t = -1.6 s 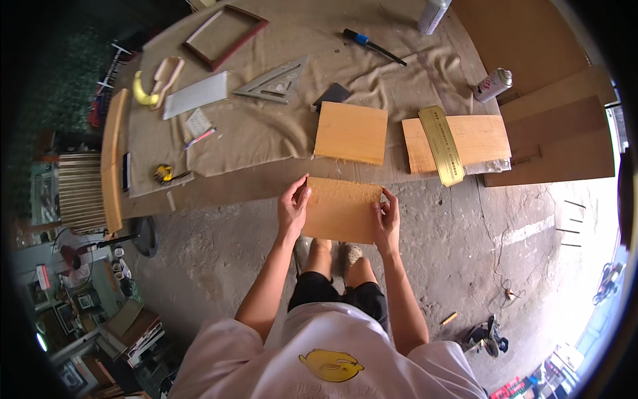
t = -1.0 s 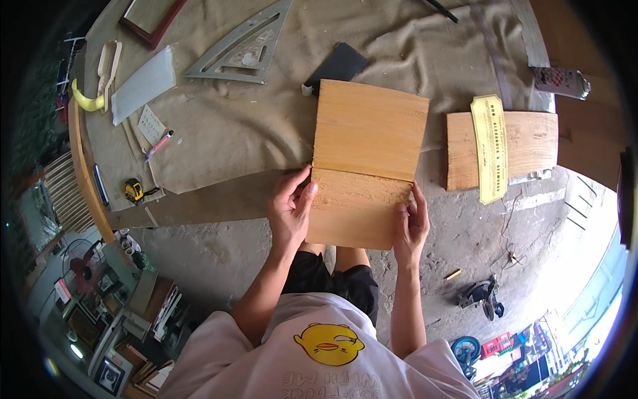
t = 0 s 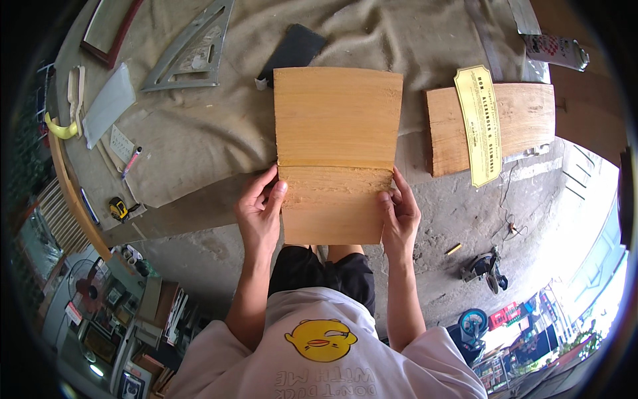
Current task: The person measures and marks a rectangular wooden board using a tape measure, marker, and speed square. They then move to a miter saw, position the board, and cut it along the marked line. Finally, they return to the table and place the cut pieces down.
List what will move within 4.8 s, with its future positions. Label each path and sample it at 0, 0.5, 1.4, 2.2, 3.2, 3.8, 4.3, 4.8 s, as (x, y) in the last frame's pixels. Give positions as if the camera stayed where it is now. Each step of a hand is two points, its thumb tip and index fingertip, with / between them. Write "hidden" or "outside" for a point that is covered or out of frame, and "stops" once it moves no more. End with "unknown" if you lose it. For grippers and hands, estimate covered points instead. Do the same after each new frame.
square wooden board with a rough strip: (334, 205) (349, 155) (346, 198) (324, 183) (377, 193) (288, 203) (332, 203) (312, 213)
square wooden board with a dark edge: (337, 118) (337, 118) (340, 167) (323, 137) (209, 216) (229, 193) (227, 215) (221, 210)
left hand: (283, 183)/(277, 166) (278, 127)/(263, 102) (294, 194)/(277, 167) (282, 196)/(266, 161) (180, 215)/(187, 208) (216, 206)/(242, 176) (224, 218)/(204, 164) unknown
right hand: (382, 194)/(393, 170) (412, 153)/(429, 124) (378, 194)/(412, 172) (375, 185)/(388, 162) (437, 182)/(445, 153) (359, 196)/(370, 152) (411, 200)/(414, 162) (400, 210)/(405, 164)

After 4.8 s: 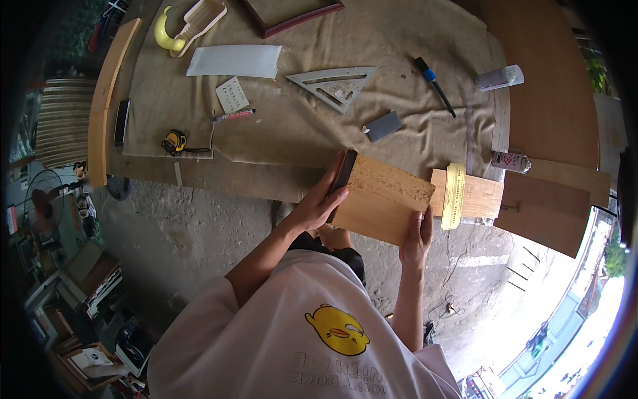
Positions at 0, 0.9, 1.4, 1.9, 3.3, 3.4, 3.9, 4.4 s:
square wooden board with a rough strip: (385, 199) (370, 198) (328, 170) (315, 155) stops
square wooden board with a dark edge: (335, 179) (322, 174) (286, 164) stops
long wooden plank with a knot: (118, 60) (118, 60) (118, 60) (118, 60) (118, 60) (118, 60) (118, 71) (67, 116)
right hand: (420, 212)/(422, 196) (410, 213)/(412, 199) (367, 175)/(367, 160) (377, 229)/(369, 235) (121, 123)/(123, 122) (125, 101)/(129, 98) (135, 70)/(138, 74) (80, 111)/(92, 103)

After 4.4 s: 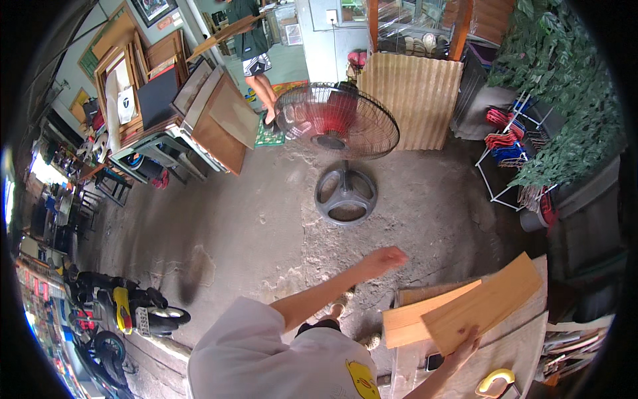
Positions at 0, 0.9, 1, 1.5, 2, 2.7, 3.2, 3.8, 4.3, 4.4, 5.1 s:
long wooden plank with a knot: (483, 304) (376, 263) (361, 273) (362, 299) (354, 309) (341, 307) (341, 323) (337, 315) (363, 284) (374, 282) (408, 294)
left hand: (400, 264)/(403, 261) (342, 246)/(347, 244) (329, 256)/(330, 250) (343, 276)/(326, 268) (355, 284)/(336, 259) (355, 286)/(346, 250) (353, 304)/(347, 269) (345, 292)/(331, 271) (374, 263)/(361, 261) (389, 264)/(376, 261) (422, 275)/(412, 265)
right hand: (478, 326)/(476, 322) (373, 333)/(378, 327) (374, 338)/(377, 333) (410, 359)/(415, 349) (392, 359)/(408, 353) (345, 371)/(374, 367) (337, 382)/(365, 379) outside outside outside outside

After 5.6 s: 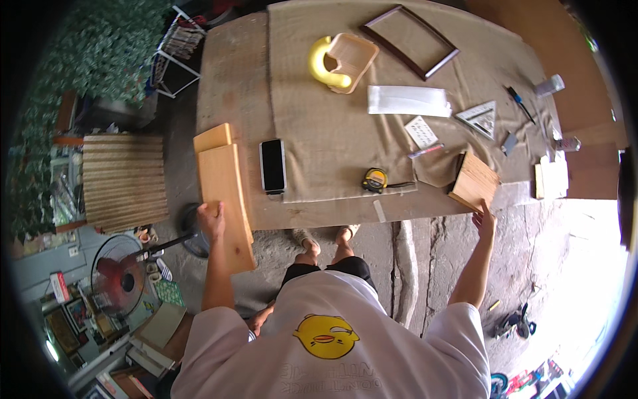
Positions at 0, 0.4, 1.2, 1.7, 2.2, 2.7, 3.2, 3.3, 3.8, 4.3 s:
square wooden board with a rough strip: (476, 182) (483, 181) (328, 149) (323, 138) (342, 139) stops
long wooden plank with a knot: (225, 207) (227, 205) (237, 192) stops
left hand: (222, 203)/(205, 204) (223, 205)/(208, 202) (303, 142)/(305, 144) (303, 134)/(295, 134) (379, 145)/(376, 135) (469, 198)/(456, 206) (523, 183)/(519, 180) (526, 183)/(519, 180) (521, 189)/(513, 187) (522, 180)/(515, 184)
right hand: (483, 199)/(479, 207) (495, 198)/(492, 200) (367, 175)/(368, 173) (381, 273)/(381, 274) (387, 285)/(385, 286) (469, 276)/(460, 278) (523, 248)/(518, 246) (535, 229)/(530, 227) (552, 198)/(547, 195) (562, 175)/(555, 172)

